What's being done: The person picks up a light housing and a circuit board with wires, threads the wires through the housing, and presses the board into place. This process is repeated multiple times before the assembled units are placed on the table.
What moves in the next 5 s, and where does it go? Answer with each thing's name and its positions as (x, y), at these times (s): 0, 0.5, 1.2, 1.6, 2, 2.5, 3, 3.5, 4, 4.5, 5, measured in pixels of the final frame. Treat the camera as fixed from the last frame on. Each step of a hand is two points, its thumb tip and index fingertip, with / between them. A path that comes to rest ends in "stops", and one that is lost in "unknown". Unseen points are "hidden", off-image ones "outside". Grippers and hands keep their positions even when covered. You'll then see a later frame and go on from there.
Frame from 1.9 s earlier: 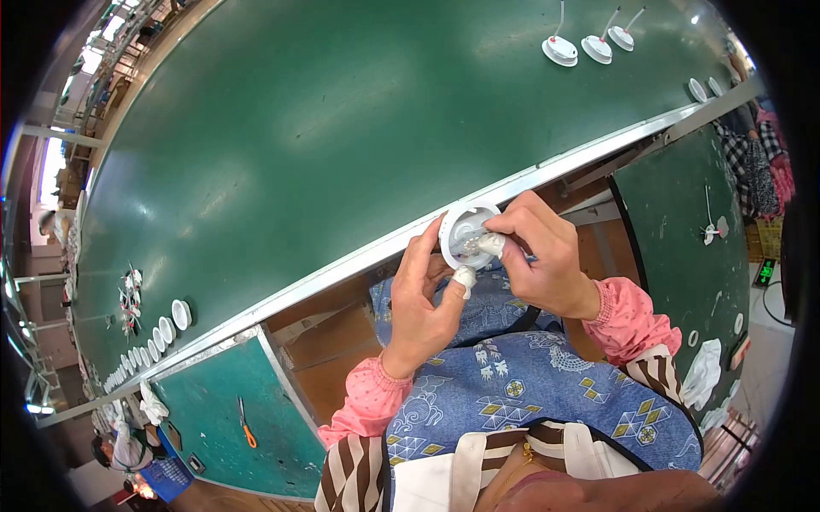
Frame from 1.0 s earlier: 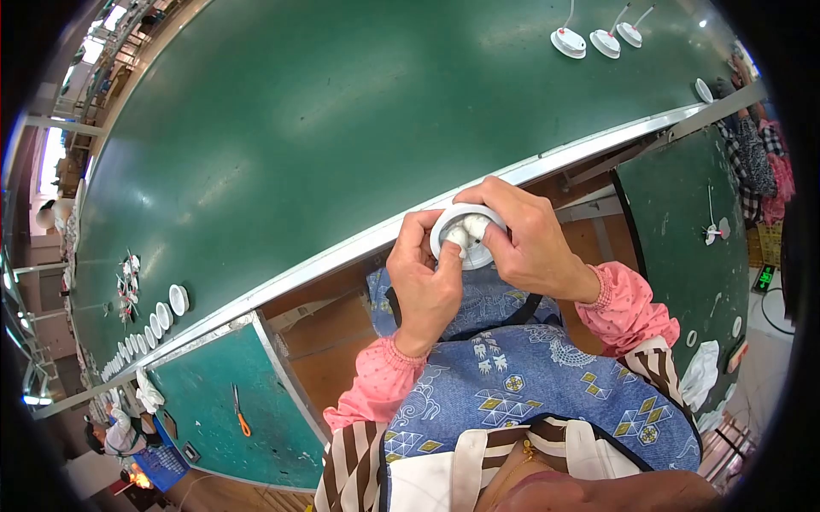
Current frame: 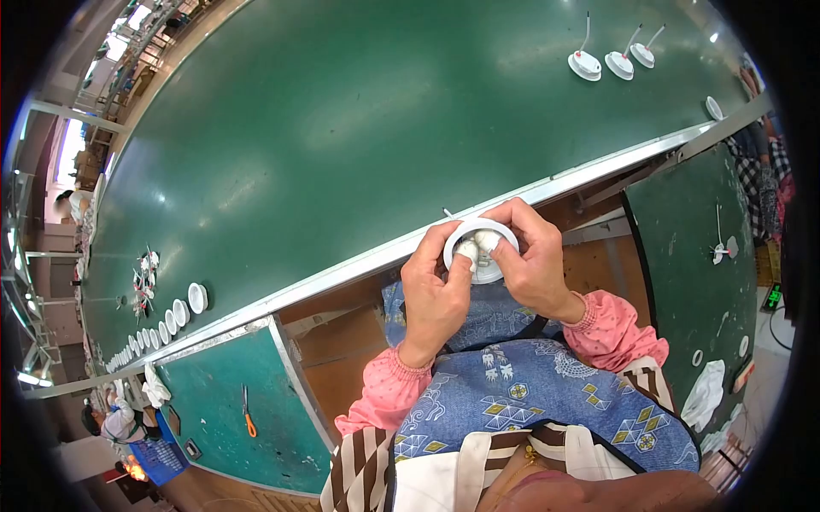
white round light housing: (480, 250) (464, 239) (465, 240) (543, 91) (534, 63) (559, 58) stops
circuit board with wire: (480, 255) (463, 241) (465, 243) hidden hidden hidden hidden hidden hidden hidden hidden
tangled bunch of wired circuit boards: hidden hidden hidden hidden (151, 260) (151, 260) (157, 255) (234, 201) (439, 123) (431, 120) (506, 76)
cluster of wired circuit boards: hidden hidden hidden hidden (147, 274) (147, 274) (146, 267) (198, 198) (370, 88) (510, 105) (510, 105)
left hand: (466, 254)/(463, 222) (443, 246)/(443, 211) (442, 243)/(446, 216) (365, 243)/(342, 207) (198, 307)/(195, 301) (156, 266)/(140, 270) (155, 253)/(149, 261) (229, 199)/(217, 193) (395, 132)/(401, 91) (380, 153)/(383, 105) (425, 106)/(407, 60)
right hand: (491, 237)/(484, 223) (477, 231)/(474, 218) (476, 235)/(471, 223) (566, 89)/(560, 72) (545, 58)/(537, 40) (363, 163)/(326, 152) (389, 166)/(350, 149) (362, 167)/(327, 152) (445, 145)/(426, 89) (445, 132)/(433, 106) (506, 84)/(507, 71)

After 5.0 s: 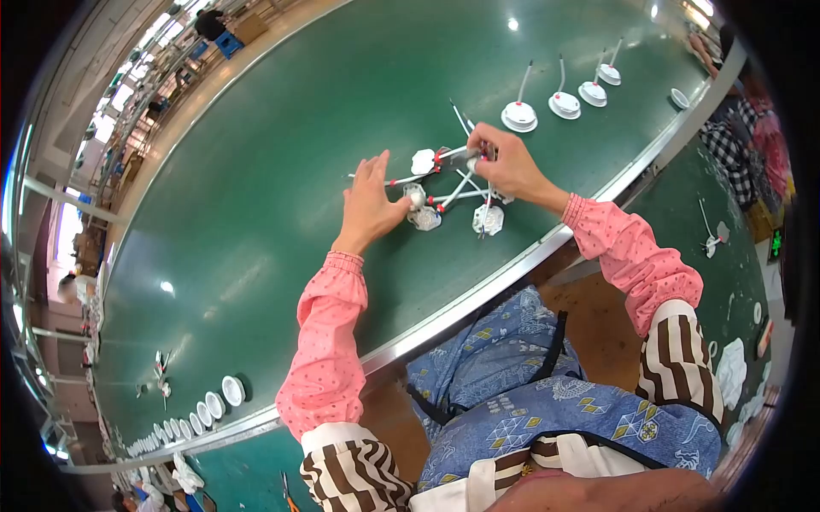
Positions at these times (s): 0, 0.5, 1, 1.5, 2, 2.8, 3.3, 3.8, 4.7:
circuit board with wire: (424, 218) (419, 184) (364, 218) (390, 259) (511, 324) (489, 345) (493, 343) (504, 336) (240, 310)
tangled bunch of wired circuit boards: (477, 154) (530, 92) (709, 199) (707, 236) stops
left hand: (408, 199)/(382, 155) (419, 194)/(408, 173) (359, 227)/(359, 212) (372, 268)/(377, 249) (486, 325)/(489, 299) (465, 368)/(476, 370) (474, 353)/(485, 355) (459, 373)/(466, 355) (233, 406)/(203, 384)
right hand: (478, 164)/(477, 151) (537, 100)/(539, 87) (712, 209)/(715, 200) (717, 237)/(728, 229) (526, 311)/(497, 311) (495, 347)/(486, 343) (502, 347)/(494, 348) (508, 336)/(498, 333) (258, 293)/(253, 286)

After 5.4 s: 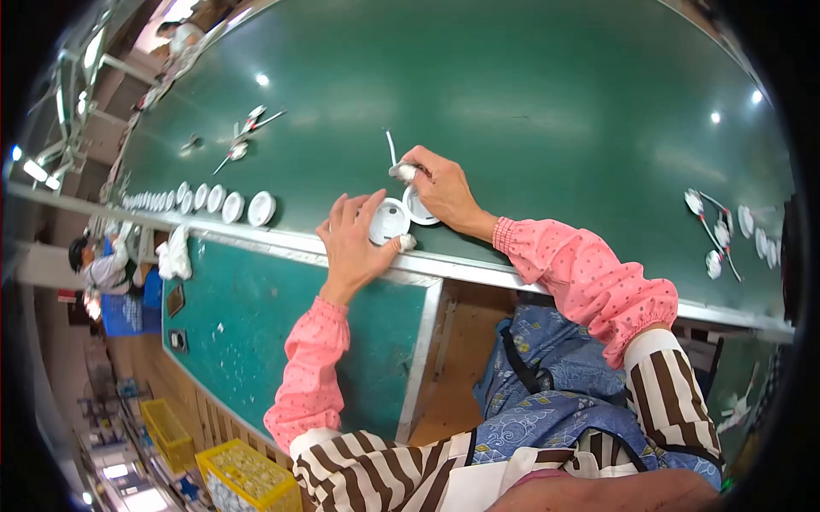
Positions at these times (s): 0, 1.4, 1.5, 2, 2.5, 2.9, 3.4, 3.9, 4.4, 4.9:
white round light housing: (420, 205) (762, 293) stops
white round light housing: (388, 221) (748, 292) stops
white round light housing: (261, 209) (735, 280) stops
white round light housing: (233, 207) (233, 207) (233, 207) (233, 207) (269, 201) (511, 205) (648, 234) (636, 232) (658, 258) (661, 269)
circuit board with wire: (404, 170) (768, 276) (778, 287) (745, 319) (700, 275) (676, 254) (713, 298) (732, 306) (726, 317) (709, 314)
left hand: (403, 241)/(381, 194) (735, 299)/(753, 268) (729, 289)/(746, 261) (584, 216)/(594, 179) (285, 208)/(250, 195) (522, 223)/(511, 176) (631, 274)/(648, 266) (634, 254)/(633, 195) (638, 288)/(652, 230) (642, 286)/(661, 242)
right hand: (412, 169)/(404, 167) (769, 280)/(770, 276) (778, 289)/(780, 285) (747, 324)/(750, 308) (705, 275)/(703, 266) (681, 250)/(675, 247) (721, 294)/(712, 292) (738, 304)/(732, 300) (731, 311)/(724, 309) (713, 311)/(707, 308)

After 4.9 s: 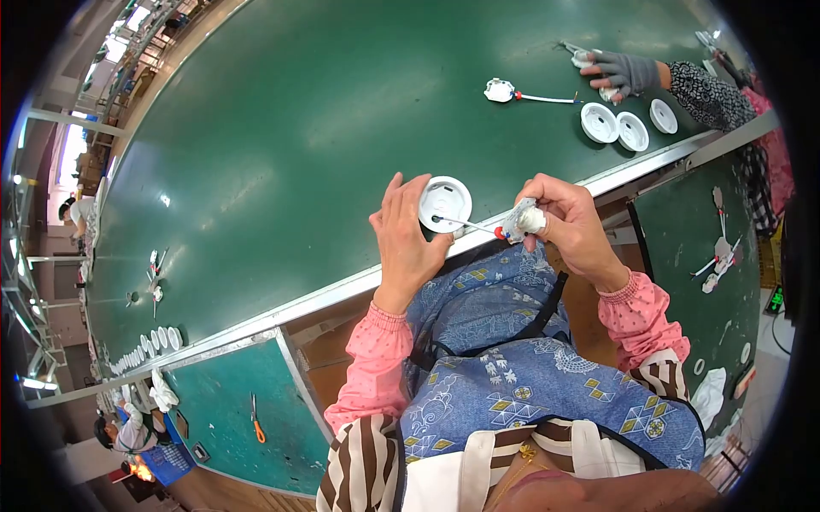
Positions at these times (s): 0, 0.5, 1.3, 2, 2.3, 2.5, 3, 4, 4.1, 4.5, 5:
white round light housing: (445, 205) (484, 211) (523, 223) (533, 267) (511, 278) (508, 287) (498, 270) (500, 262) (496, 260) (485, 273) (465, 276)
circuit board with wire: (521, 220) (500, 215) (521, 229) (523, 261) (523, 272) (522, 280) (512, 265) hidden hidden hidden hidden
left hand: (443, 233)/(426, 180) (484, 242)/(468, 174) (503, 256)/(500, 179) (510, 290)/(519, 290) (478, 299)/(498, 298) (474, 304)/(496, 303) (477, 293)/(494, 294) (493, 287)/(505, 288) (489, 288)/(502, 290) (475, 289)/(490, 274) (448, 299)/(461, 285)
right hand: (523, 215)/(516, 215) (520, 215)/(510, 202) (543, 236)/(541, 225) (528, 296)/(506, 255) (516, 304)/(492, 269) (512, 313)/(487, 278) (497, 288)/(472, 252) (484, 246)/(480, 247) (485, 244)/(479, 245) (478, 258)/(479, 258) (458, 301)/(440, 257)

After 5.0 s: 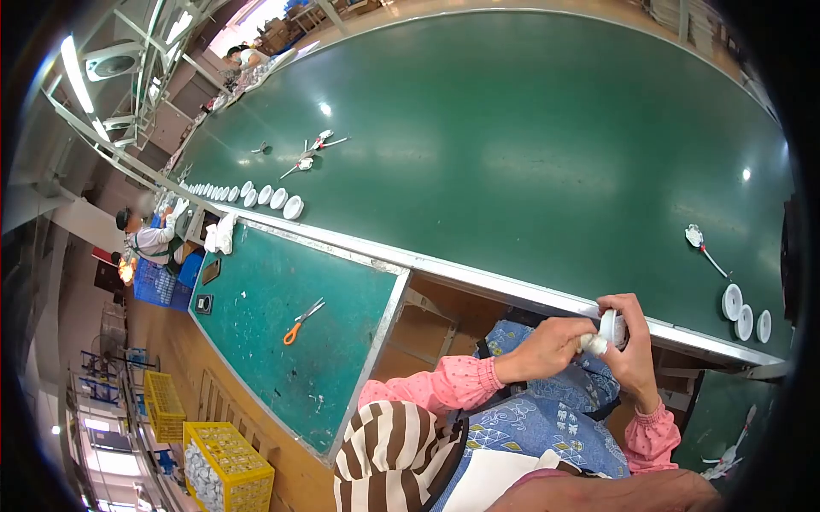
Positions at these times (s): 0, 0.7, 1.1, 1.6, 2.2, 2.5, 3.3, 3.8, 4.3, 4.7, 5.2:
white round light housing: (612, 329) (623, 317) (626, 319) (625, 328) (643, 311) (629, 321) (626, 315) (659, 182) (652, 197) (660, 200) (660, 200)
circuit board with wire: hidden (622, 320) (626, 320) (626, 330) (644, 311) (630, 322) (628, 313) hidden hidden hidden hidden
circuit board with wire: hidden hidden hidden hidden hidden hidden hidden (314, 162) (318, 157) (349, 138) (504, 152)
circuit board with wire: hidden hidden hidden hidden hidden hidden hidden (311, 165) (327, 160) (335, 157) (346, 163)
left hand: (582, 342)/(595, 338) (605, 335)/(617, 290) (614, 323)/(621, 295) (614, 323)/(625, 301) (624, 321)/(636, 286) (620, 313)/(634, 294) (619, 311)/(634, 289) (462, 234)/(469, 219) (322, 159)/(307, 150) (364, 146)/(365, 140) (519, 208)/(526, 195)
right hand: (598, 343)/(607, 306) (642, 339)/(647, 314) (639, 333)/(650, 316) (641, 331)/(645, 307) (655, 314)/(660, 302) (644, 318)/(647, 306) (639, 314)/(643, 299) (668, 194)/(661, 174) (658, 216)/(650, 194) (613, 216)/(599, 196) (542, 220)/(542, 209)

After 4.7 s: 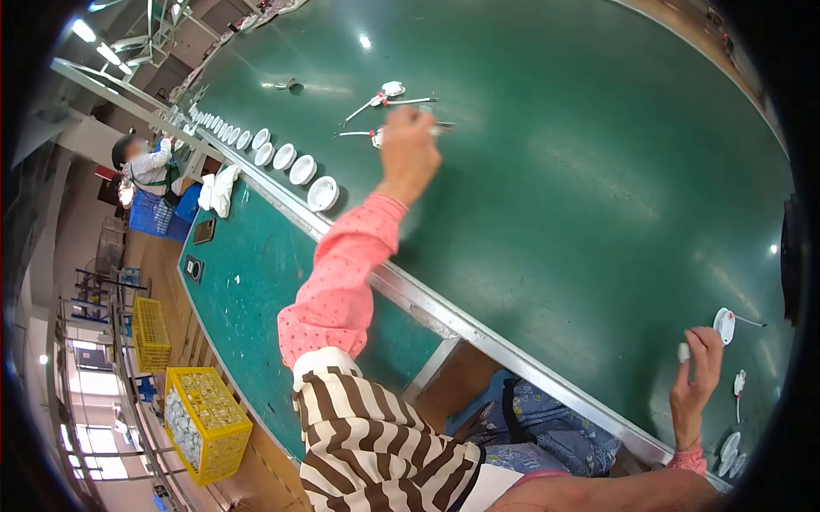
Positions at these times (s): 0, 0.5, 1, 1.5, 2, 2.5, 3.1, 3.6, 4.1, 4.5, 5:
white round light housing: (323, 193) (323, 193) (323, 193) (323, 193) (323, 193) (323, 193) (331, 196) (462, 190) (590, 308) (648, 401) (650, 421)
circuit board with wire: (415, 127) (696, 457) hidden outside outside outside (666, 476) (673, 465) (703, 498) hidden hidden
left hand: (429, 133)/(431, 124) (631, 353)/(645, 337) (638, 440)/(638, 430) (628, 472)/(616, 479) (595, 451)/(609, 452) (576, 412)/(589, 409) (349, 211)/(313, 189) (419, 219)/(409, 175) (573, 329)/(601, 280) (621, 408)/(673, 382) (623, 423)/(674, 409)
right hand: (692, 358)/(693, 335) (645, 376)/(649, 357) (662, 439)/(660, 428) (646, 467)/(640, 460) (646, 466)/(642, 457) (645, 470)/(646, 461) (686, 429)/(690, 413) (684, 420)/(682, 413) (689, 448)/(686, 441) (667, 476)/(667, 465) (666, 475)/(668, 473)

